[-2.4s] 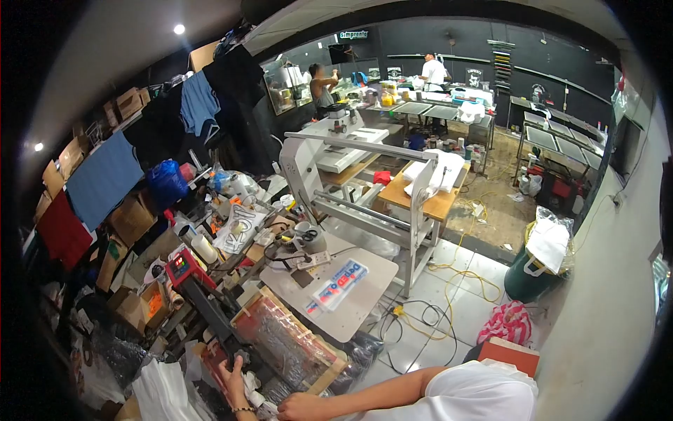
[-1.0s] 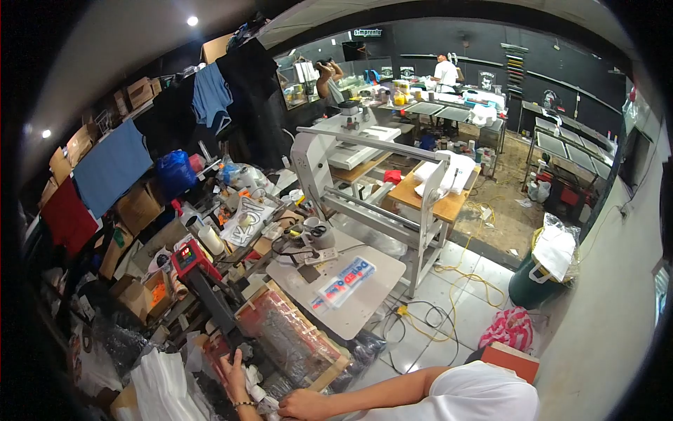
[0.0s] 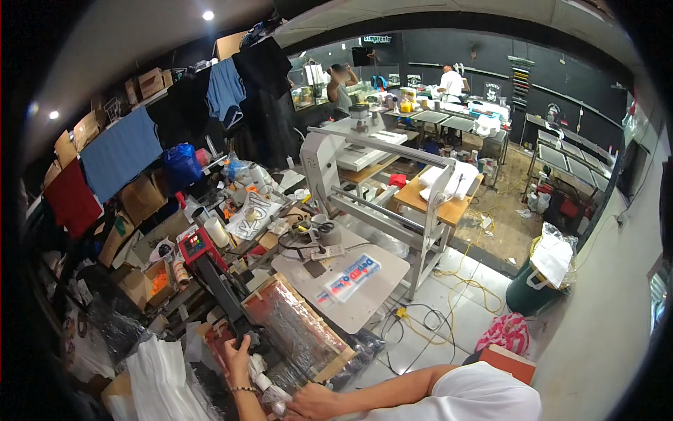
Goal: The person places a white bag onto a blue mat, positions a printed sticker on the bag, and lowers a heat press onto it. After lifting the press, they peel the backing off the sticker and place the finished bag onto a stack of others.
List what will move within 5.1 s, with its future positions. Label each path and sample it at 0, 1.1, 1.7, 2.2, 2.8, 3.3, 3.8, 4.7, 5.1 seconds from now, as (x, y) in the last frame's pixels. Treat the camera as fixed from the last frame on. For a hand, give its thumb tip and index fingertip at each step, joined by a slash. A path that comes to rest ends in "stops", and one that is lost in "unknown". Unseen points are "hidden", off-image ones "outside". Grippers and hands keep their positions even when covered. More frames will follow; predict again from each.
heat press upper platen with handle: (276, 339) (223, 349) (205, 326) (201, 318) (194, 301) (200, 272) stops
left hand: (246, 334)/(240, 337) (199, 403)/(186, 396) (284, 365)/(266, 349) unknown
right hand: (292, 420)/(299, 410) (94, 238)/(108, 206) (91, 178)/(92, 134) (99, 171)/(92, 124) (102, 149)/(99, 113) (152, 327)/(145, 302) (298, 355)/(284, 338) (308, 350)/(301, 329) (307, 349)/(301, 325)

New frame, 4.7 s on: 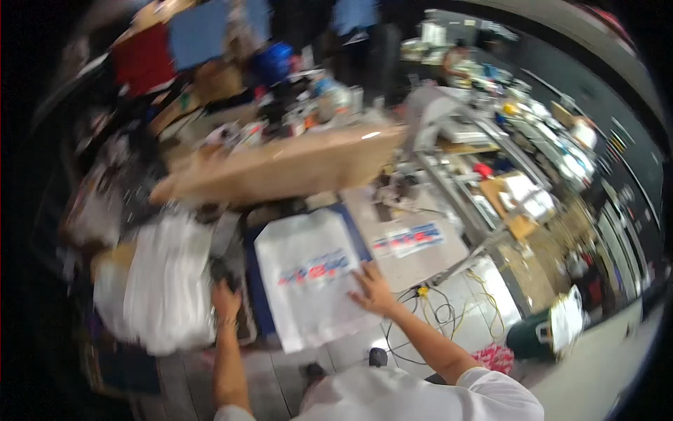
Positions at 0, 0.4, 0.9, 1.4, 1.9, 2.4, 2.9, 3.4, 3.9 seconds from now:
dark rubbing pad: (222, 272) (223, 274) (330, 261) (336, 249) (309, 273) (312, 276) (338, 252) (307, 254) (331, 259)
left hand: (239, 287)/(224, 274) (234, 279)/(218, 269) (336, 270)/(321, 241) (344, 255)/(328, 233) (318, 277)/(298, 258) (321, 281)/(304, 260) (348, 258)/(334, 233) (317, 258)/(297, 236) (340, 265)/(324, 241)
right hand: (352, 292)/(355, 268) (352, 290)/(357, 264) (352, 288)/(365, 258) (351, 289)/(362, 260) (352, 287)/(361, 259) (351, 287)/(360, 260) (352, 287)/(359, 259) (352, 287)/(351, 264) (352, 287)/(352, 264)

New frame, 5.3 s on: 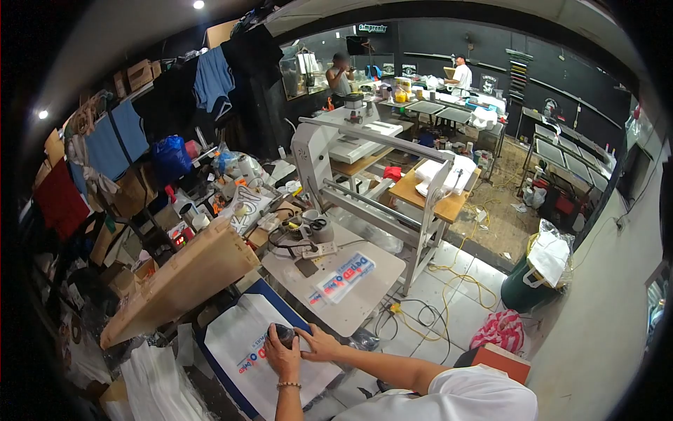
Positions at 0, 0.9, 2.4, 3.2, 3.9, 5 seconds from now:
dark rubbing pad: (284, 336) (252, 327) (198, 382) hidden hidden hidden
clear logo transfer film: (261, 353) (261, 353) (261, 353) (259, 349) (259, 349) outside
left hand: (295, 337)/(271, 322) (266, 326)/(238, 316) (216, 397)/(204, 388) (273, 321)/(272, 318) (273, 357)/(273, 356) outside
right hand: (299, 351)/(293, 325) (298, 352)/(294, 325) (298, 348)/(293, 325) (293, 332)/(285, 321) (293, 331)/(285, 321) (304, 343)/(306, 321)

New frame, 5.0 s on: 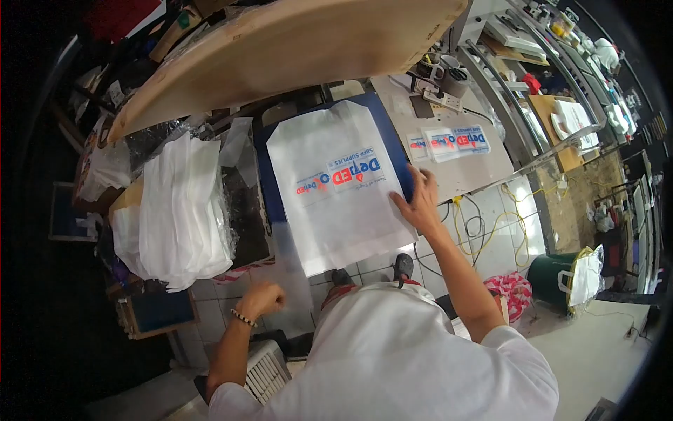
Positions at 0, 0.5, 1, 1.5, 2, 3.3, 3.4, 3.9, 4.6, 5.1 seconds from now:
white tote bag: (339, 187) (345, 190) (495, 290) (454, 355) (462, 339) hidden hidden (486, 336) stops
white tote bag: (184, 210) (184, 210) (184, 210) (184, 210) (181, 212) (205, 304) (239, 281) (351, 177) (342, 180) (340, 183)
left hand: (276, 305)/(277, 303) (313, 266)/(300, 264) (380, 289)/(384, 281) (309, 239)/(306, 233) (188, 208)/(169, 204) (164, 311)/(168, 300) (211, 250)/(219, 245) (315, 172)/(307, 155) (293, 200)/(275, 188) (300, 207)/(286, 198)
right hand: (396, 190)/(412, 166) (385, 237)/(418, 234) (499, 346)/(503, 348) (440, 392)/(439, 397) (481, 355)/(490, 360) (286, 339)/(248, 319) (329, 333)/(298, 309) (394, 246)/(388, 239) (382, 255)/(386, 247) (419, 210)/(430, 206)

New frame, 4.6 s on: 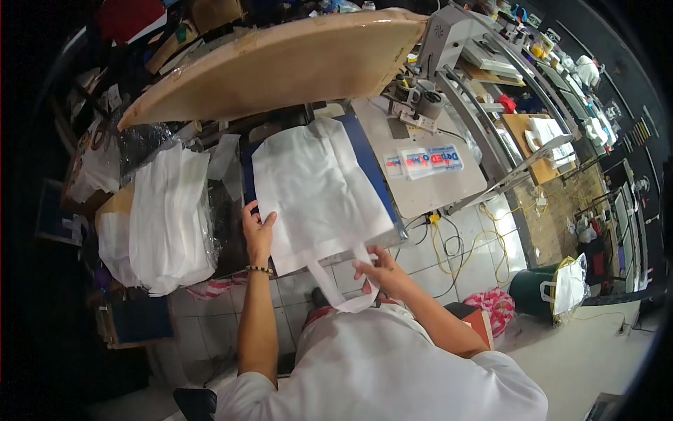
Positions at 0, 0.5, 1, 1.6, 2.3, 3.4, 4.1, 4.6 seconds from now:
clear logo transfer film: (432, 160) (432, 160) (432, 160) (433, 161) (431, 163) (317, 186) stops
left hand: (275, 210)/(258, 199) (281, 218)/(268, 208) (317, 200)/(304, 178) (359, 187)/(347, 159) unknown
right hand: (357, 261)/(361, 254) (392, 218)/(402, 215) (344, 200)/(346, 175) (401, 174)/(417, 155) (414, 167)/(418, 169) (328, 211)/(331, 185) (335, 210)/(336, 191) unknown

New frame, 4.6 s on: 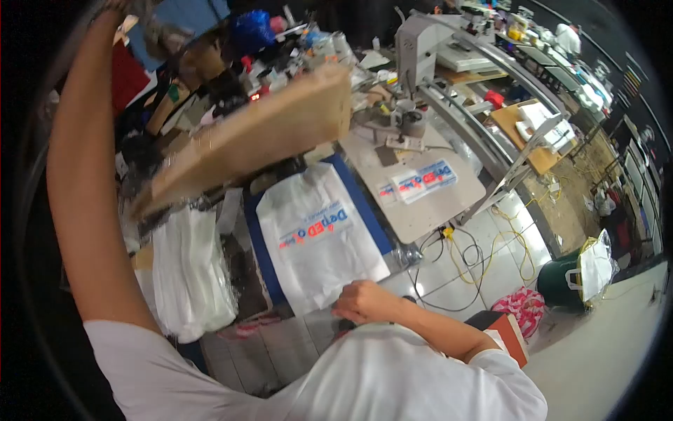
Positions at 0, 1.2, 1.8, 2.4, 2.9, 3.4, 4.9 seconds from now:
heat press upper platen with handle: hidden (315, 233) (308, 238) (301, 240) (300, 240) (302, 240) hidden

